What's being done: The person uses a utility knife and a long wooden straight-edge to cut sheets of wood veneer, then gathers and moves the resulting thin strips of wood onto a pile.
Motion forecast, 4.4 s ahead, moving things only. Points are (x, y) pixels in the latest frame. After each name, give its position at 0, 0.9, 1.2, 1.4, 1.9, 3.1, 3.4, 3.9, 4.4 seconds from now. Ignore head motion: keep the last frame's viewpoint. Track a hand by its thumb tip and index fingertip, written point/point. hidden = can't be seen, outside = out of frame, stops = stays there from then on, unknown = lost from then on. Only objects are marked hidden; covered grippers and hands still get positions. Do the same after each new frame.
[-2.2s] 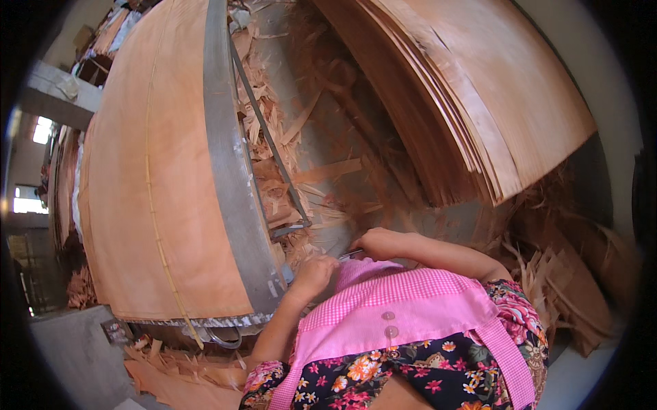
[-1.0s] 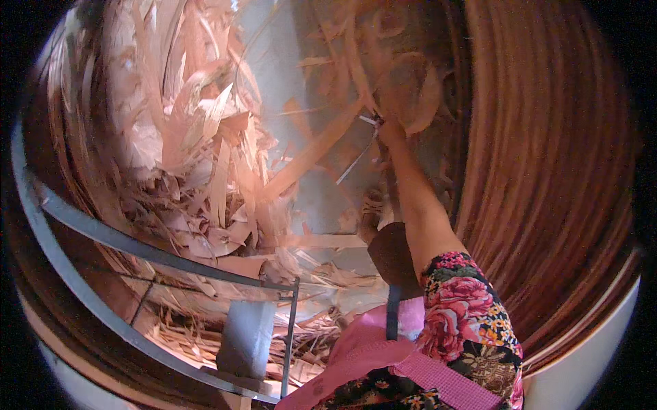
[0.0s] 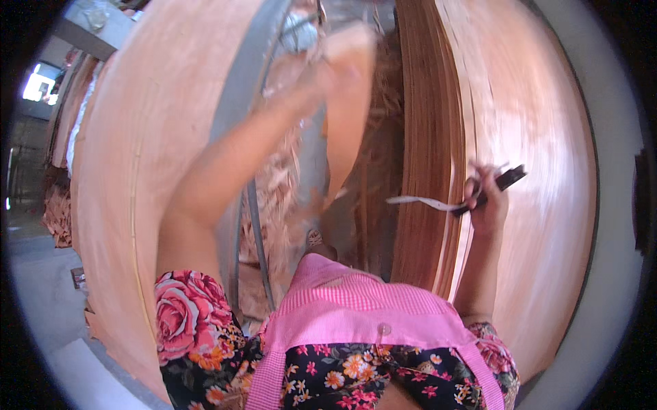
long thin wood veneer strip: (347, 118) (137, 69) (163, 32) (171, 35) outside outside outside outside outside
black utility knife: (491, 190) (325, 20) outside outside outside outside outside outside outside
white tape strip: (441, 205) (308, 18) outside outside outside outside outside hidden hidden
left hand: (343, 72)/(350, 72) (202, 89)/(191, 84) outside (226, 5)/(217, 5) outside outside outside outside outside
right hand: (473, 169)/(462, 166) (312, 18)/(308, 22) outside outside outside outside outside outside outside

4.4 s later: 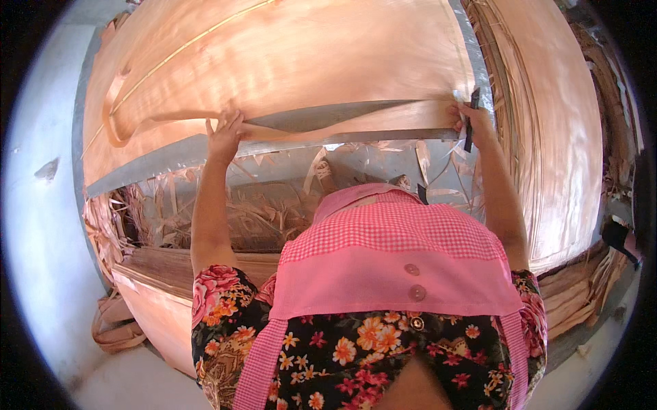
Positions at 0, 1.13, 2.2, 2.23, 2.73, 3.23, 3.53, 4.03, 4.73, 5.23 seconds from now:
long thin wood veneer strip: (262, 133) (213, 140) (157, 156) (157, 156) (159, 156) (162, 156) (158, 158) (150, 166) (145, 164) (137, 167)
black utility knife: (471, 119) (346, 119) (229, 149) (226, 146) (226, 145) (228, 135) (224, 152) (169, 176) (161, 162) (160, 166)
white tape strip: hidden (332, 110) (221, 154) (218, 151) (218, 141) (224, 145) (215, 138) (165, 175) (160, 174) (157, 158)
left hand: (235, 126)/(236, 116) (301, 123)/(314, 107) (206, 165)/(199, 141) (206, 165)/(200, 141) (207, 165)/(199, 141) (214, 157)/(213, 136) (146, 165)/(144, 145) (135, 167)/(132, 167) (147, 168)/(148, 157) (115, 177)/(116, 168)
right hand: (459, 104)/(454, 106) (332, 112)/(335, 120) (220, 156)/(225, 160) (217, 153)/(221, 157) (218, 143)/(219, 146) (222, 144)/(232, 144) (216, 156)/(221, 159) (161, 175)/(168, 175) (156, 158)/(158, 162) (156, 161)/(159, 164)

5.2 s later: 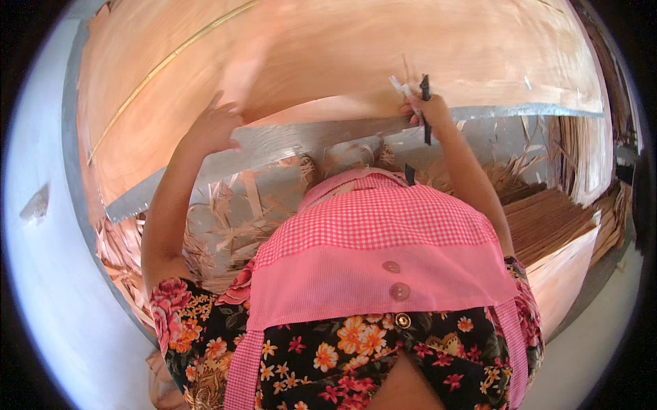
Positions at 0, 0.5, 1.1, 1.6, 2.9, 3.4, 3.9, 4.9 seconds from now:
long thin wood veneer strip: (344, 107) (294, 127) (281, 129) (316, 115) (332, 114) stops
black utility knife: (426, 105) (391, 136) (296, 128) (304, 121) (325, 126) (247, 152) (201, 160) (360, 80)
white tape strip: (404, 92) (373, 124) (283, 130) (294, 130) hidden (240, 161) (233, 184) (366, 142)
left hand: (238, 141)/(241, 122) (208, 149)/(198, 154) (246, 140)/(240, 116) (274, 128)/(280, 110) (276, 143)/(289, 127) (232, 181)/(216, 159) (204, 177)/(199, 160) (320, 103)/(315, 99)
right hand: (409, 97)/(406, 103) (374, 126)/(372, 129) (278, 120)/(278, 125) (288, 119)/(292, 131) (326, 135)/(328, 128) (239, 162)/(249, 167) (200, 164)/(207, 162) (357, 94)/(368, 90)

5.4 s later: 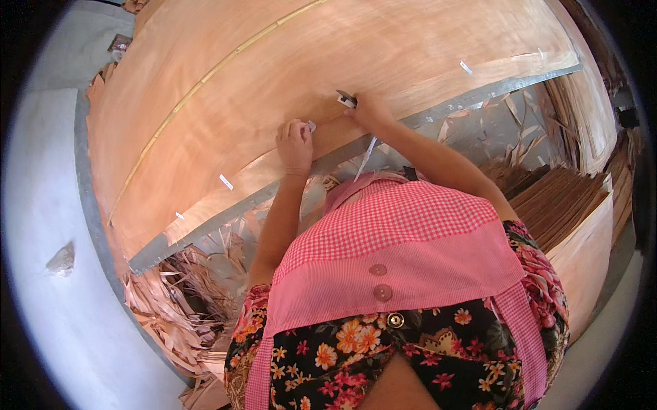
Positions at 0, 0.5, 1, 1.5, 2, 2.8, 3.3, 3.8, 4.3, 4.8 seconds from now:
black utility knife: (347, 98) (341, 108) (344, 124) (348, 118) (347, 116) (304, 127) (311, 111) (323, 132) (360, 113) (355, 115)
white tape strip: (368, 154) (375, 156) hidden hidden hidden hidden (368, 141) (362, 130) (356, 119) (340, 118)
left hand: (309, 129)/(304, 124) (309, 130)/(307, 122) (296, 142)/(289, 134) (299, 150)/(292, 148) (301, 147)/(296, 145) (305, 146)/(302, 144) (305, 138)/(301, 134) (322, 140)/(317, 130) (320, 140)/(313, 127) (319, 124)/(316, 125)
right hand: (346, 112)/(355, 106) (342, 112)/(348, 109) (343, 130)/(343, 120) (350, 125)/(349, 116) (346, 121)/(350, 117) (321, 125)/(321, 120) (322, 112)/(325, 110) (333, 126)/(329, 119) (352, 128)/(357, 122) (340, 116)/(338, 122)

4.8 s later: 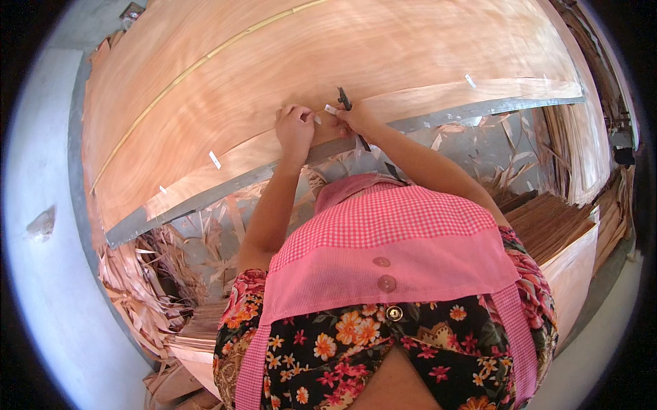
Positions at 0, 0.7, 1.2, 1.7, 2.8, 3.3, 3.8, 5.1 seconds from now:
black utility knife: (349, 111) (350, 109) (430, 132) (421, 116) (525, 99) (533, 92) (531, 110) (480, 76)
white tape strip: (334, 112) (333, 110) (417, 111) (411, 121) (515, 82) (529, 95) (522, 98) (479, 82)
left hand: (312, 114)/(308, 115) (314, 121)/(308, 109) (381, 125)/(383, 94) (401, 117)/(414, 95) (510, 78)/(513, 70) (519, 92)/(520, 80) (524, 98)/(526, 90) (469, 85)/(467, 80)
right hand: (334, 110)/(331, 115) (331, 112)/(332, 117) (419, 119)/(416, 122) (408, 103)/(406, 109) (517, 88)/(515, 94) (528, 97)/(528, 102) (525, 99)/(524, 104) (482, 87)/(483, 84)

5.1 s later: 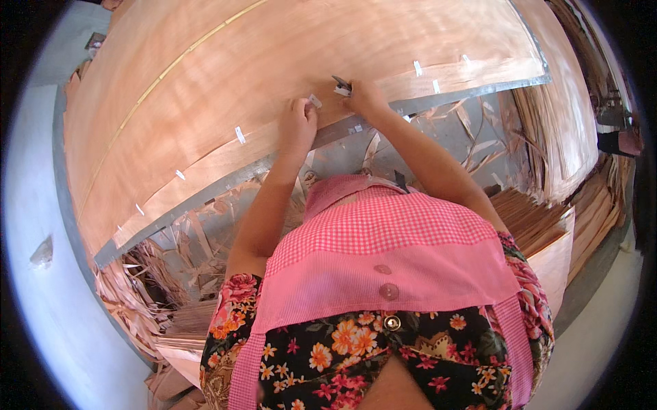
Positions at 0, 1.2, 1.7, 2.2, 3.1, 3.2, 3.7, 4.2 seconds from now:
black utility knife: (343, 84) (353, 80) (336, 99) (322, 169) (104, 193) (110, 223) (110, 242) (82, 236)
left hand: (313, 107)/(309, 102) (323, 105)/(322, 92) (313, 132)/(307, 119) (276, 270)/(270, 258) (239, 325)/(241, 321) (224, 322)/(224, 318) (185, 330)/(188, 328) (163, 324)/(164, 322)
right hand: (344, 99)/(351, 92) (350, 95)/(361, 88) (332, 110)/(330, 98) (308, 174)/(319, 175) (108, 198)/(106, 193) (112, 224)/(106, 221) (111, 244)/(107, 239) (86, 240)/(84, 234)

